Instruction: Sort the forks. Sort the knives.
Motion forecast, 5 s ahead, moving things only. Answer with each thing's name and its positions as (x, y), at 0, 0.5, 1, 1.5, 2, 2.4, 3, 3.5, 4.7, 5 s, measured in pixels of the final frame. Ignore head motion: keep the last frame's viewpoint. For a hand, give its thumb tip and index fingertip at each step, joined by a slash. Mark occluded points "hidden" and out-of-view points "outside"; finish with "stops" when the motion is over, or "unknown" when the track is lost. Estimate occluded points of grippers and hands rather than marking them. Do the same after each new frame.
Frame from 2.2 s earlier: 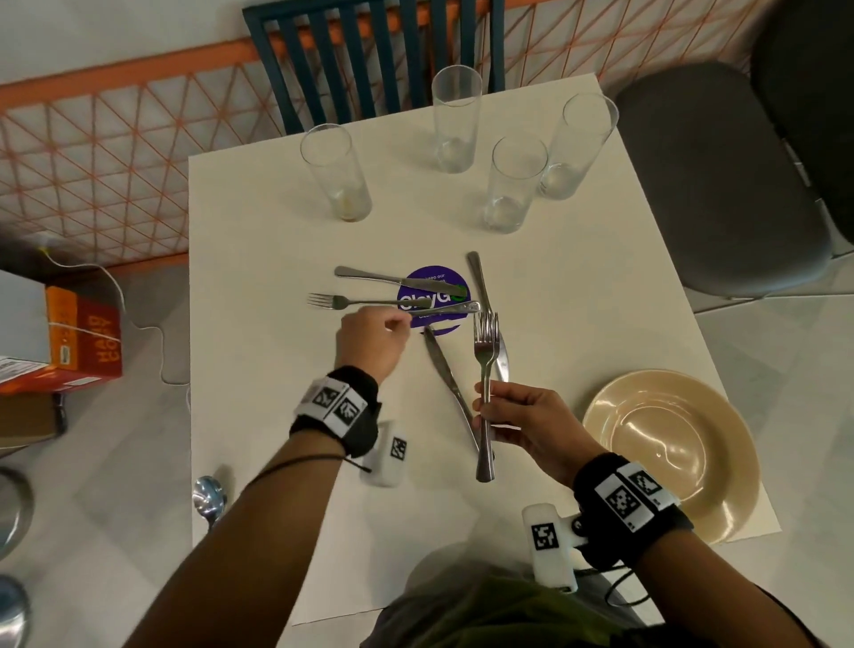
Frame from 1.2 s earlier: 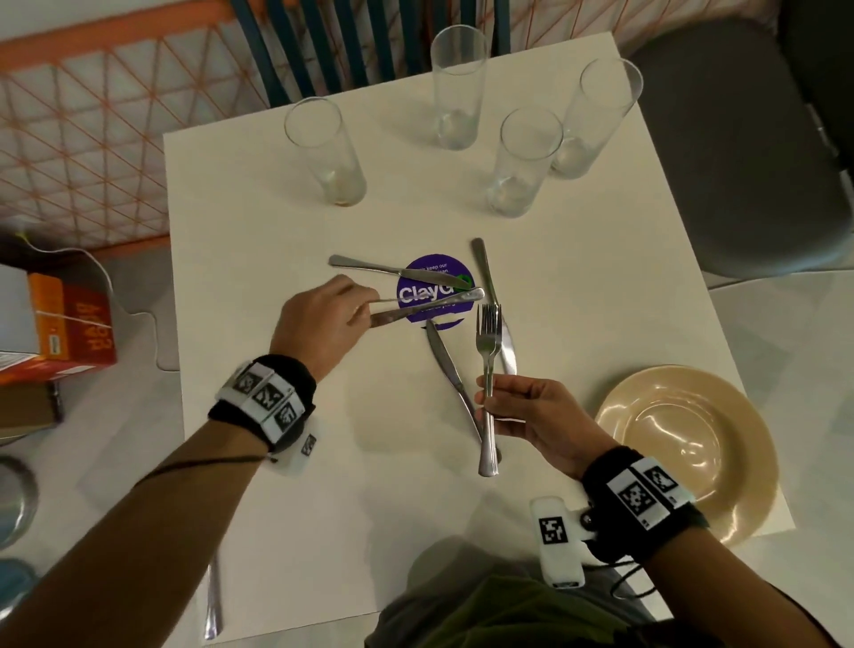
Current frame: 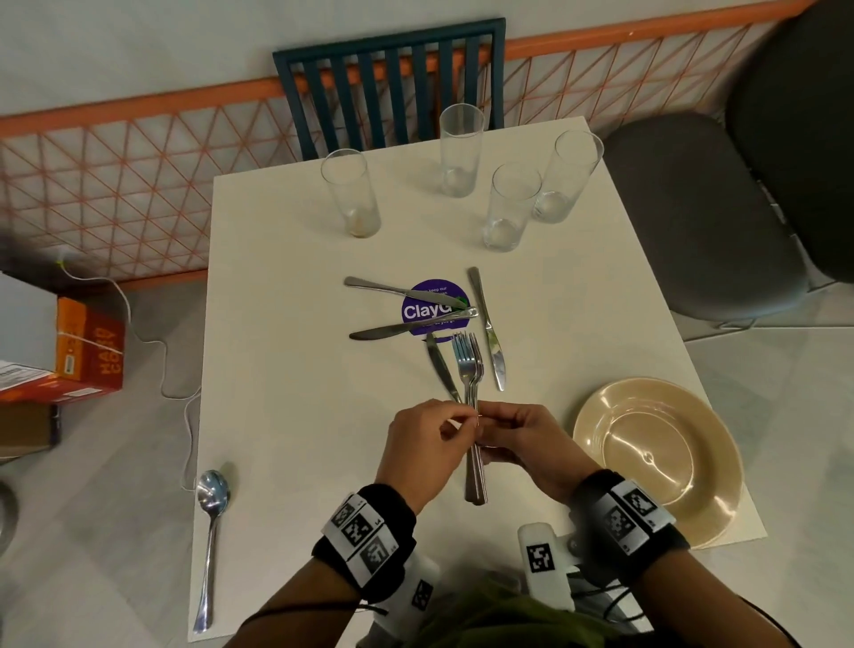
bunch of silver forks: (472, 417) (467, 422) (428, 441) (262, 518) (249, 518) stops
silver table knife: (414, 325) (414, 325) (414, 325) (414, 325) (414, 325) (414, 325) (414, 325) (418, 324) (345, 382) (346, 427)
silver table knife: (447, 378) (447, 378) (447, 378) (447, 378) (447, 378) (447, 378) (447, 378) (455, 393) (476, 450) (460, 460)
left hand: (475, 421)/(479, 411) (469, 415)/(462, 403) (433, 440)/(433, 425) (267, 534)/(269, 535) (244, 531)/(254, 539) (246, 534)/(254, 546) (252, 493)/(251, 484) (405, 339)/(408, 327) (351, 391)/(358, 388) (355, 443)/(354, 448)
right hand: (472, 431)/(460, 412) (467, 441)/(458, 422) (435, 457)/(416, 452) (455, 480)/(445, 481) (467, 494)/(458, 501) (468, 495)/(457, 502) (463, 462)/(457, 473) (471, 428)/(477, 422) (499, 489)/(499, 486) (474, 500)/(475, 497)

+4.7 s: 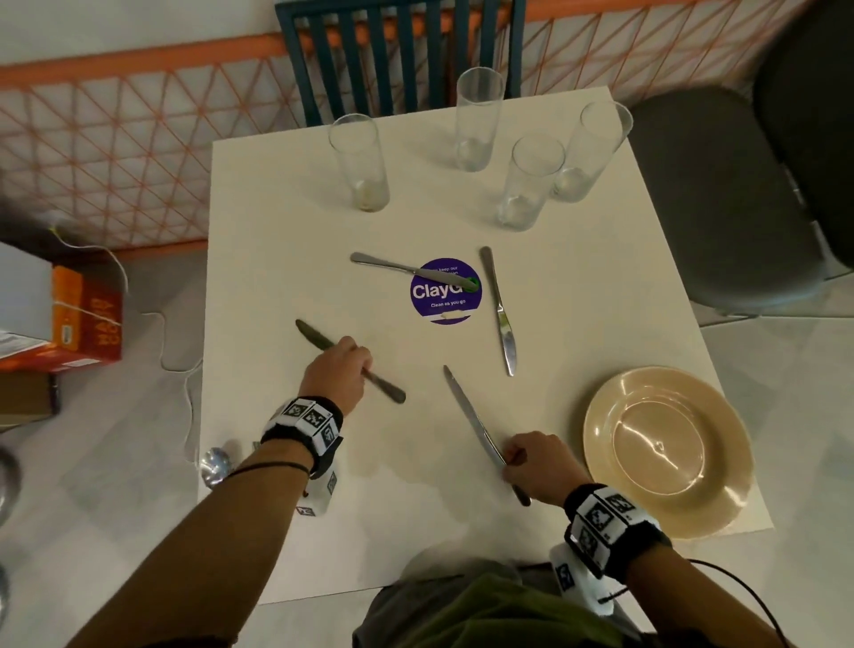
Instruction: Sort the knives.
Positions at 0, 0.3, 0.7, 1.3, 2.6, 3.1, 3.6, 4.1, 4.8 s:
silver table knife: (351, 361) (350, 409) (342, 465) (318, 507) (295, 502) stops
silver table knife: (486, 434) (469, 445) (433, 462) (419, 482) (306, 503) (306, 504) (307, 494) stops
left hand: (359, 371)/(366, 368) (362, 424)/(361, 428) (339, 485)/(339, 457) (317, 543)/(314, 513) (292, 535)/(291, 499) (294, 537)/(294, 500) (288, 484)/(293, 455) (378, 327)/(379, 298) (374, 270)/(389, 266)
right hand: (507, 473)/(508, 471) (482, 484)/(483, 481) (457, 500)/(444, 505) (430, 520)/(434, 524) (312, 548)/(314, 527) (307, 551)/(312, 527) (353, 496)/(359, 496) (495, 325)/(477, 327) (515, 263)/(486, 267)

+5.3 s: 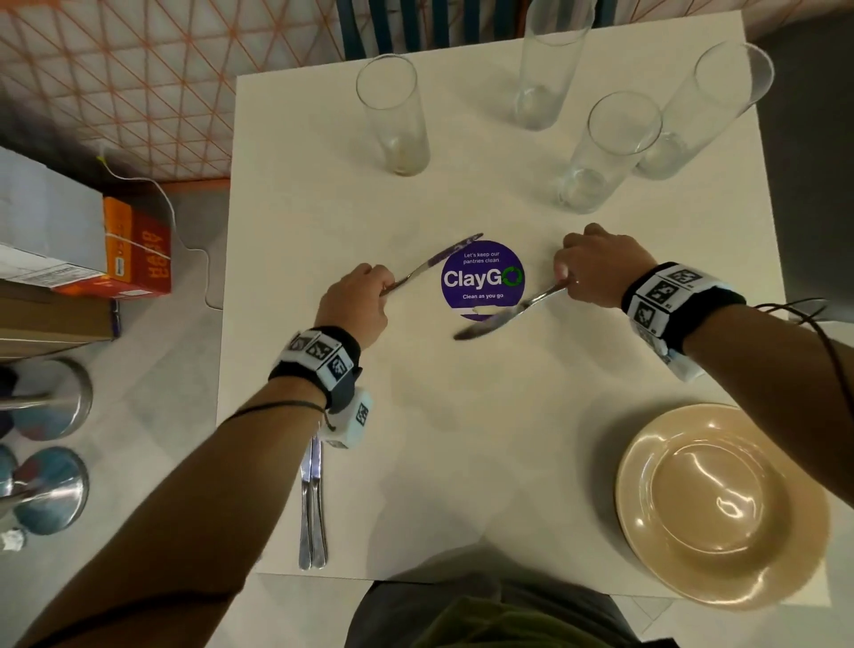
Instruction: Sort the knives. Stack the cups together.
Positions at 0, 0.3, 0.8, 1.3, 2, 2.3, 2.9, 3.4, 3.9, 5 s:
silver table knife: (304, 489) (304, 489) (304, 489) (304, 489) (304, 489) (304, 489) (299, 494) (300, 498) (318, 467) (318, 467)
silver table knife: (318, 488) (318, 488) (318, 488) (318, 488) (318, 488) (318, 488) (310, 493) (310, 495) (329, 465) (329, 465)
silver table knife: (418, 271) (381, 341) (332, 464) (333, 482) (330, 484) (330, 488) (325, 494) (316, 498) (337, 465) (337, 465)
silver table knife: (523, 306) (527, 314) (453, 408) (392, 469) (372, 482) (361, 485) (334, 493) (324, 498) (345, 466) (345, 466)
left hand: (379, 297)/(390, 286) (371, 378)/(371, 370) (332, 500)/(332, 494) (332, 509)/(329, 496) (332, 509)/(327, 492) (295, 509)/(289, 492) (306, 507)/(301, 481) (304, 510)/(302, 484) (320, 504)/(322, 476) (533, 351)/(528, 330)
right hand: (575, 283)/(564, 281) (579, 316)/(576, 308) (489, 451)/(487, 446) (405, 527)/(415, 517) (378, 534)/(387, 529) (364, 532)/(373, 516) (340, 524)/(345, 513) (331, 526)/(337, 515) (400, 526)/(411, 517) (643, 303)/(646, 296)

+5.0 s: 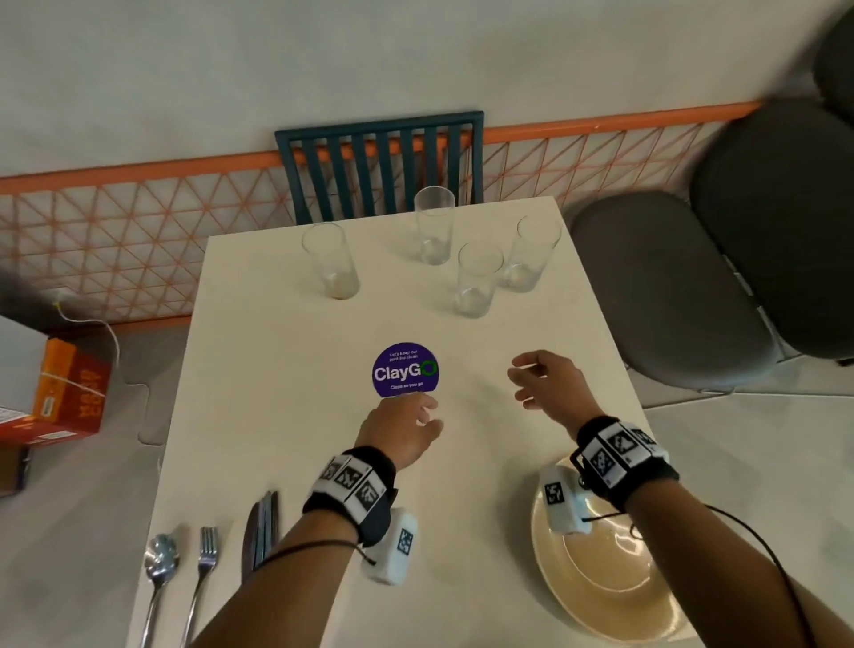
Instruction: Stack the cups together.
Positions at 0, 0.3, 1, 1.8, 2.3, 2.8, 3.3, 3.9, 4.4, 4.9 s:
tall clear glass with yellowish base: (332, 262) (332, 262) (332, 262) (332, 262) (332, 262) (332, 262) (331, 247) (463, 217) (520, 212) (521, 212)
tall clear glass: (435, 226) (435, 226) (435, 226) (435, 226) (435, 226) (435, 226) (423, 193) (526, 193) (578, 200) (569, 206)
tall clear glass: (476, 279) (476, 279) (486, 260) (507, 183) (508, 187) stops
tall clear glass: (528, 254) (528, 254) (534, 227) (554, 183) stops
left hand: (440, 418)/(436, 405) (458, 338)/(440, 307) (497, 298)/(471, 268) (521, 211)/(491, 193) (521, 220)/(483, 197) (406, 332)/(406, 330) (360, 272)/(319, 255) (482, 245)/(450, 223) (533, 241)/(501, 218) (536, 236)/(501, 217)
right hand: (512, 372)/(515, 368) (528, 318)/(547, 307) (513, 264)/(544, 232) (538, 202)/(561, 179) (539, 213)/(574, 183) (471, 270)/(484, 244) (424, 239)/(451, 207) (511, 234)/(538, 209) (554, 230)/(578, 215) (548, 230)/(574, 212)

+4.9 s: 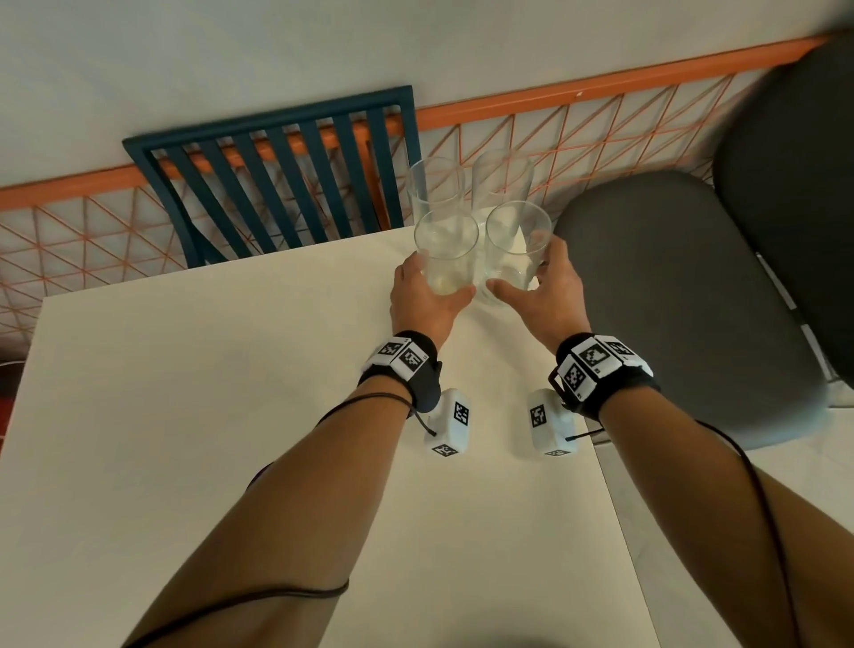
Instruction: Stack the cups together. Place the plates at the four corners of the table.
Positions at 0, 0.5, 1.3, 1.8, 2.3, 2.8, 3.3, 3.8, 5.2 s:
tan plate: outside outside outside outside (173, 628) (252, 331) (271, 315) stops
tan plate: hidden hidden hidden outside outside (389, 522) (380, 513) (317, 619) (50, 552)
left hand: (473, 286)/(425, 256) (425, 468)/(417, 439) outside outside (50, 628)/(80, 623) (195, 374)/(206, 361) (194, 391)/(194, 392) outside/(157, 625) outside
right hand: (488, 282)/(530, 246) (577, 487)/(584, 456) outside outside outside/(412, 628) (460, 496)/(437, 491) (444, 489)/(427, 477) (362, 611)/(354, 594) outside

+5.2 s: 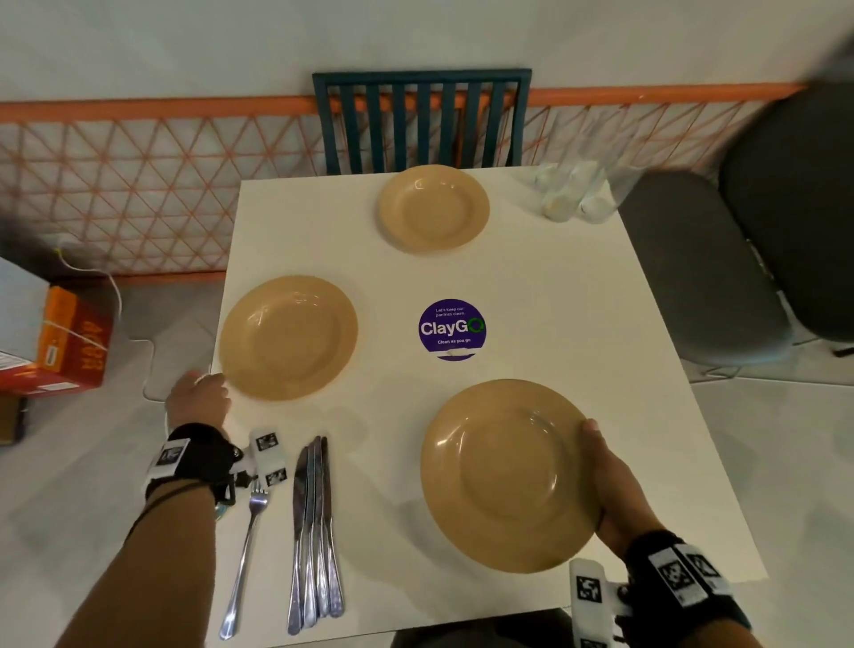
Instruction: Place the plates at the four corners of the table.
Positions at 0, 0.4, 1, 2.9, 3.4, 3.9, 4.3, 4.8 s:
silver table knife: (298, 538) (298, 538) (298, 538) (298, 538) (298, 538) (298, 538) (298, 532) (319, 517)
silver table knife: (310, 534) (310, 534) (310, 534) (310, 534) (310, 534) (310, 534) (309, 530) (324, 518)
tan plate: (512, 474) (514, 489) (513, 522) (479, 515) stops
tan plate: hidden hidden (645, 546) hidden hidden (606, 332) stops
left hand: (215, 378)/(213, 369) (421, 492)/(423, 473) (442, 572)/(447, 538) unknown
right hand: (589, 421)/(559, 437) (598, 447)/(572, 454) (719, 527)/(690, 518) unknown

